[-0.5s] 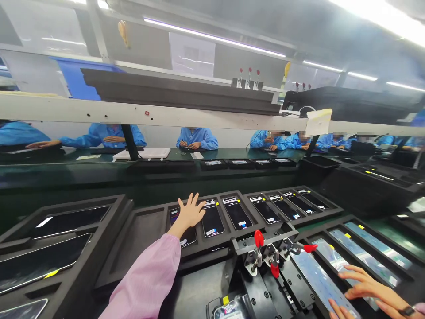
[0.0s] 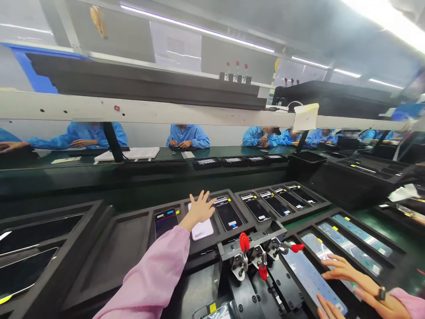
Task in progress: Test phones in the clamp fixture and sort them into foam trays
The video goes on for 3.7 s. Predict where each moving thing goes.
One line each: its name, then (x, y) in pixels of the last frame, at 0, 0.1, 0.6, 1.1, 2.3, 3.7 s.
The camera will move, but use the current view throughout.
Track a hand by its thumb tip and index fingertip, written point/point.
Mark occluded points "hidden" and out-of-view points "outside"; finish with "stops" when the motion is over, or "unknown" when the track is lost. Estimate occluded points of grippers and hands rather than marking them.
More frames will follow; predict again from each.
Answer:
smartphone with yellow sticker: (220, 314) (220, 314) (220, 314) (220, 314) outside outside
red-handled toggle clamp: (297, 248) (297, 248) (297, 248) (297, 248) (309, 255) (284, 315)
left hand: (213, 209)/(214, 198) (216, 209)/(217, 199) (204, 200)/(209, 186) (220, 209)/(219, 199) outside outside/(227, 307)

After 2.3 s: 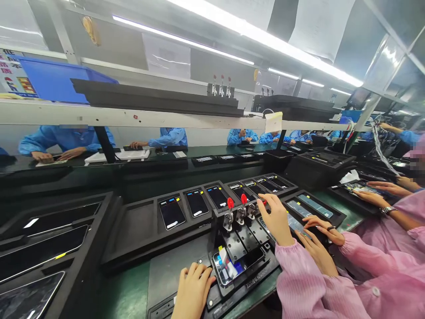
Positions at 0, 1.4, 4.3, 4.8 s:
smartphone with yellow sticker: (228, 264) (239, 264) (169, 305) (175, 304)
red-handled toggle clamp: (264, 202) (246, 208) stops
black sliding phone holder: (232, 273) (167, 318) stops
left hand: (210, 275)/(214, 273) (229, 290)/(220, 253) unknown
right hand: (272, 214)/(265, 204) (305, 252)/(291, 238) (186, 315)/(182, 279) (201, 281)/(184, 261)

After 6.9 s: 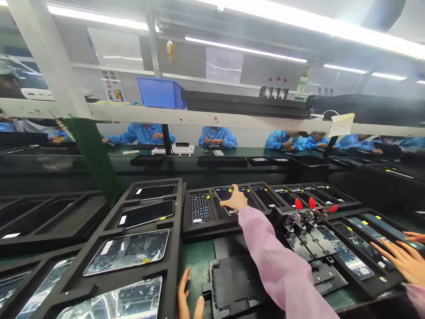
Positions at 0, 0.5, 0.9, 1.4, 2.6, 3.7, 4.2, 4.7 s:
smartphone with yellow sticker: (228, 201) (238, 282) (233, 280) (259, 272) (268, 269) (265, 267) stops
red-handled toggle clamp: (298, 205) (298, 205) (298, 205) (298, 205) (291, 230) (290, 233) (290, 233) (293, 229)
left hand: (195, 291)/(185, 270) (213, 264)/(212, 255) (219, 255)/(220, 252) (244, 251)/(245, 257) (261, 252)/(262, 238) (238, 192)/(240, 188) (244, 210)/(241, 197) (251, 284)/(251, 268)
right hand: (223, 207)/(233, 187) (261, 300)/(233, 246) (255, 297)/(229, 241) (289, 230)/(287, 211) (302, 251)/(299, 229) unknown

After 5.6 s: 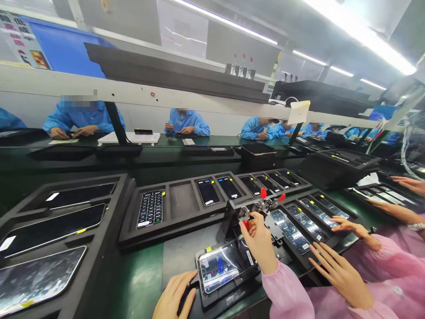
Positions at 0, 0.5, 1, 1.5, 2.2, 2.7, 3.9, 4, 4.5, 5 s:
smartphone with yellow sticker: (221, 267) (221, 267) (224, 264) (233, 260) (232, 259) (232, 259) (232, 259) (232, 259) (232, 259) (239, 257)
red-handled toggle clamp: (246, 226) (245, 225) (252, 198) stops
red-handled toggle clamp: (264, 193) (264, 193) (264, 193) (264, 192) (259, 219) (258, 219) (259, 218) (259, 218) (259, 218) (269, 203)
black sliding phone holder: (224, 276) (224, 276) (227, 275) (238, 270) (236, 267) (235, 268) (235, 268) (235, 268) (235, 268) (244, 266)
left hand: (194, 293)/(197, 273) (195, 285)/(199, 273) (199, 281)/(202, 275) (211, 272)/(222, 253) (213, 271)/(223, 246) (212, 270)/(219, 244) (213, 269)/(220, 246) (212, 270)/(220, 246) (212, 270)/(222, 248) (219, 265)/(230, 248)

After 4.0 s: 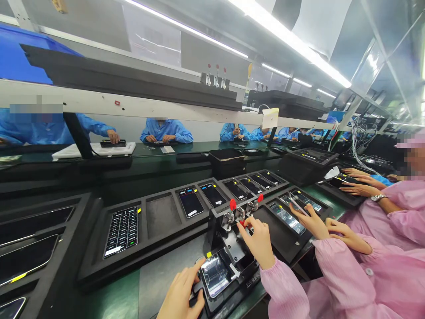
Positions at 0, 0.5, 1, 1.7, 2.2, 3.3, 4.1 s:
smartphone with yellow sticker: (218, 273) (218, 273) (226, 268) (235, 264) stops
red-handled toggle clamp: (243, 223) (243, 223) (251, 207) stops
red-handled toggle clamp: (260, 198) (260, 198) (261, 198) (254, 219) stops
black sliding phone holder: (222, 282) (222, 282) (231, 278) (239, 272) stops
left hand: (198, 289)/(205, 261) (197, 290)/(207, 262) (205, 282)/(216, 260) (215, 276)/(227, 255) (214, 277)/(223, 249) (214, 278)/(220, 251) (215, 276)/(219, 251)
right hand: (239, 225)/(245, 229) (240, 224)/(245, 228) (262, 207)/(267, 195) (259, 227)/(253, 220) (254, 222)/(255, 221) (251, 218)/(255, 222) (251, 219)/(254, 221)

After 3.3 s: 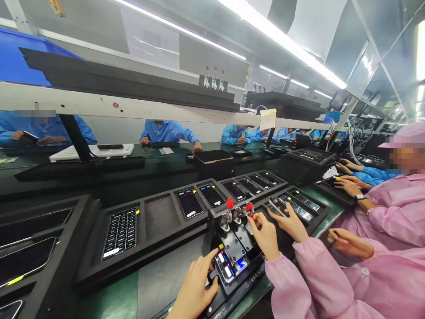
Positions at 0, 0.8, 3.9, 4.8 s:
smartphone with yellow sticker: (231, 264) (231, 264) (166, 318) (159, 212)
red-handled toggle clamp: (252, 217) (252, 216) (260, 203) (260, 203)
left hand: (213, 278)/(219, 251) (213, 277)/(218, 251) outside unknown
right hand: (250, 218)/(253, 222) (249, 219)/(252, 221) (195, 286)/(186, 253) (144, 210)/(165, 186)

